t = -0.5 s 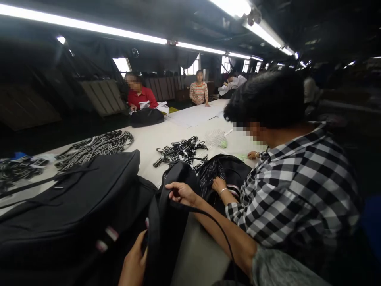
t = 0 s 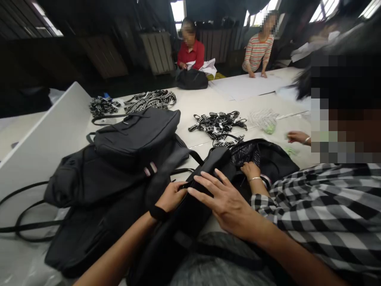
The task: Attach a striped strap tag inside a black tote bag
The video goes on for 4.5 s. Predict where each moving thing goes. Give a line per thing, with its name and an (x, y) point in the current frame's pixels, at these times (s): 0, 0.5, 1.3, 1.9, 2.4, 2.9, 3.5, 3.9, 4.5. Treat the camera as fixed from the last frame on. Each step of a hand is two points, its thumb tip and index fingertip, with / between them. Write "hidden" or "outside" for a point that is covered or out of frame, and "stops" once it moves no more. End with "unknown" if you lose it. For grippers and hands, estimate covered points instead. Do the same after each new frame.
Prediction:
black tote bag with patterned lining: (182, 218) (181, 212) (183, 191) (193, 194) stops
left hand: (191, 188)/(193, 187) (160, 176)/(166, 173) (168, 167)/(173, 162) (179, 183)/(179, 176) (164, 168)/(167, 166) (166, 169)/(176, 164) (181, 176)/(184, 175) (186, 181)/(189, 181) (188, 180)/(192, 178)
right hand: (214, 198)/(193, 191) (196, 241)/(205, 237) (170, 205)/(178, 206) (196, 194)/(197, 191) (199, 199)/(204, 209) (200, 205)/(201, 197) (197, 200)/(194, 185) (186, 176)/(186, 180) (195, 187)/(194, 185)

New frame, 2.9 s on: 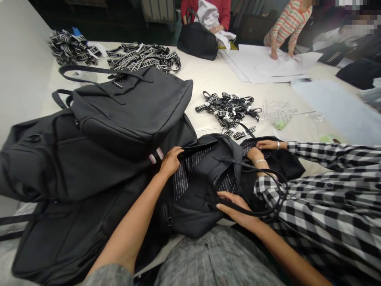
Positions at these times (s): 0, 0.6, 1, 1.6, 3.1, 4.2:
black tote bag with patterned lining: (202, 187) (202, 185) (203, 185) (199, 183) (198, 183) (203, 174)
left hand: (174, 157)/(185, 151) (191, 166)/(194, 166) (195, 172)/(197, 172) (196, 170)/(200, 169) (199, 169)/(197, 171) (211, 206)/(204, 175)
right hand: (218, 205)/(215, 194) (216, 201)/(209, 180) (202, 169)/(200, 173) (205, 180)/(203, 177) (206, 181)/(203, 178) (202, 173)/(202, 172)

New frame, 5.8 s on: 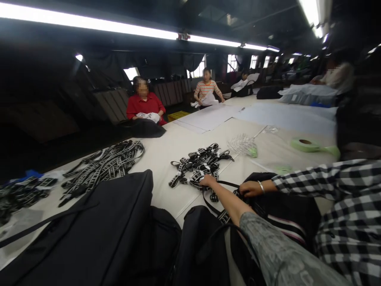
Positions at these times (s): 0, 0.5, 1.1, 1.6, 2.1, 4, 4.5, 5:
folded black-and-white lettered strap: (201, 176) (199, 167) outside outside outside outside outside outside
right hand: (227, 179)/(227, 183) (196, 168)/(197, 167) outside outside outside outside unknown

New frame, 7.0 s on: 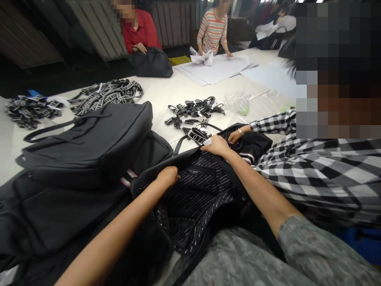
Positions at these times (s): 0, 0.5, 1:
left hand: (183, 178)/(180, 177) (182, 170)/(175, 175) (179, 169)/(179, 173)

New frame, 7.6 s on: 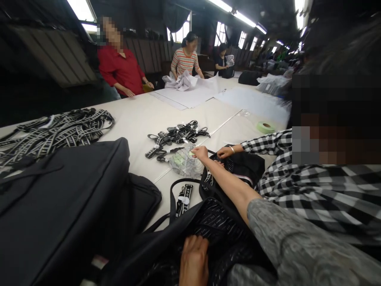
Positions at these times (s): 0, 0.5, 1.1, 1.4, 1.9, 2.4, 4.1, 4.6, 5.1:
black tote bag with patterned lining: (190, 242) (194, 275) outside outside outside (179, 284) hidden hidden hidden
small green tag: (192, 153) (221, 196) hidden hidden hidden hidden hidden hidden hidden
left hand: (198, 252)/(209, 252) (196, 270)/(208, 262) outside outside outside outside/(206, 268) unknown
right hand: (190, 149)/(191, 151) (225, 200)/(225, 196) (208, 280)/(208, 283) (210, 284)/outside outside (177, 209)/(178, 210) (214, 137)/(216, 138) (211, 146)/(212, 144) (215, 127)/(213, 131)

